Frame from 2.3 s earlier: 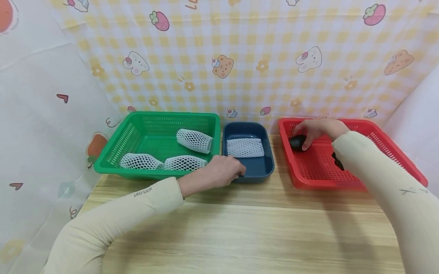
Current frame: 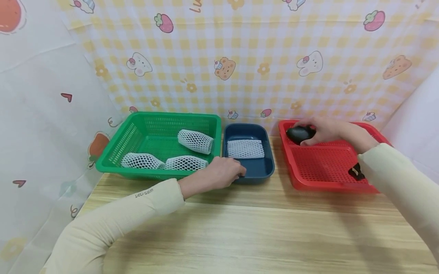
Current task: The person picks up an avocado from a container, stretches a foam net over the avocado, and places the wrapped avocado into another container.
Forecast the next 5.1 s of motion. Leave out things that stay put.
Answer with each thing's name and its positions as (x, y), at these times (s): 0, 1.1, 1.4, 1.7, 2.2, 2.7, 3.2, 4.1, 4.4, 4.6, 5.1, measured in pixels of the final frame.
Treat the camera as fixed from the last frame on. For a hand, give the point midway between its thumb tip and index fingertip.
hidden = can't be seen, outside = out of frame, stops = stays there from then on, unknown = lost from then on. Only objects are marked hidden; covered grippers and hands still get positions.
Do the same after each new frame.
dark green avocado: (300, 134) (276, 153) (272, 160) (267, 170) (262, 189) (260, 203) stops
left hand: (239, 178) (239, 178) (239, 178) (239, 178) (239, 177) (240, 178) (239, 178) (250, 171) (259, 162) (262, 160) (262, 153)
right hand: (295, 139) (272, 158) (267, 166) (262, 175) (258, 194) (258, 207) stops

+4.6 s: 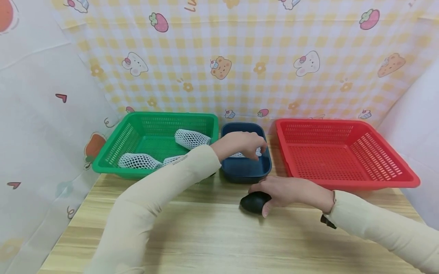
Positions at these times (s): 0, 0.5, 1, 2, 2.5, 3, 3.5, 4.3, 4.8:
white foam net sleeve: (244, 154) (244, 154) (249, 152) (251, 157) (252, 160) (254, 164) (248, 159) (244, 147) (231, 145)
left hand: (259, 159) (259, 152) (254, 152) unknown

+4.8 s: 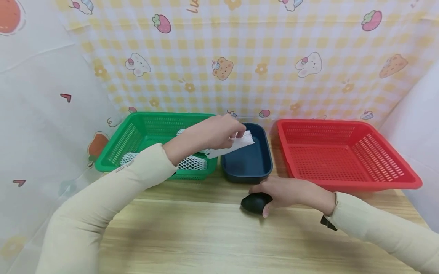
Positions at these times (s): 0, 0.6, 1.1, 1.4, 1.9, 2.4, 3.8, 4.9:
dark green avocado: (257, 202) (256, 203) (255, 197) (254, 191) stops
white foam net sleeve: (232, 145) (230, 151) (230, 153) (229, 153) (230, 154) (233, 154) (247, 145) (239, 151)
left hand: (234, 142) (229, 149) (230, 150) (229, 150) (231, 151) (235, 153) (222, 141) (215, 132)
right hand: (255, 207) (254, 206) (259, 198) (261, 192) (260, 166) (255, 157) (268, 149) (260, 175)

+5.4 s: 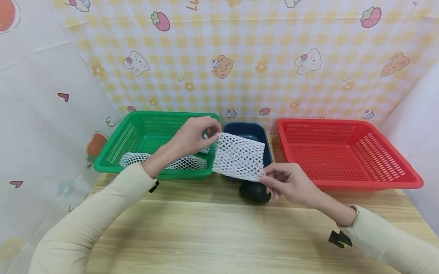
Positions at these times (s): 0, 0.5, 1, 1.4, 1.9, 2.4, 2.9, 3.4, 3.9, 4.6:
dark green avocado: (254, 193) (254, 193) (254, 193) (255, 194) (254, 195) (262, 196) (273, 180) (284, 162) (279, 159) (270, 160)
left hand: (217, 135) (216, 144) (216, 147) (216, 149) (216, 151) (214, 151) (211, 150) (210, 150) (214, 149) (219, 152)
right hand: (260, 183) (269, 167) (259, 191) (254, 197) (253, 197) (262, 198) (276, 184) (288, 167) (282, 164) (267, 164)

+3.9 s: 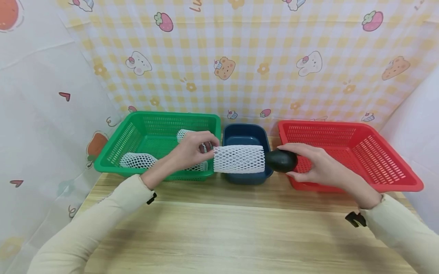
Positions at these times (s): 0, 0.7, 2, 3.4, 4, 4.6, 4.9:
dark green avocado: (281, 161) (271, 162) (266, 163) (255, 162) (252, 163) (247, 162) (247, 162)
white foam net sleeve: (239, 159) (245, 162) stops
left hand: (215, 150) (221, 153) (245, 162) stops
right hand: (283, 165) (268, 166) (266, 165) (263, 166) (264, 166) (259, 167) (256, 166)

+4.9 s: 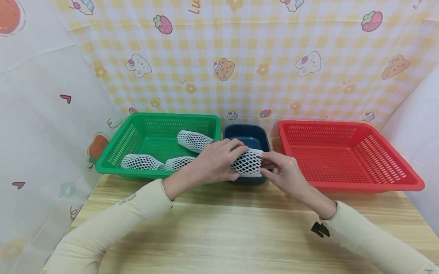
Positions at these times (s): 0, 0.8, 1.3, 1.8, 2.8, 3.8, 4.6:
dark green avocado: (247, 162) (244, 161) (244, 163) (245, 165) (245, 162) (245, 163) (220, 147)
white foam net sleeve: (246, 163) (244, 162) (244, 163) (246, 165) (246, 163) (245, 163) (223, 147)
left hand: (242, 163) (241, 163) (242, 164) (246, 165) (235, 162) (245, 164) (221, 149)
right hand: (256, 166) (262, 162) (256, 156) (245, 165) (250, 163) (243, 163) (269, 163)

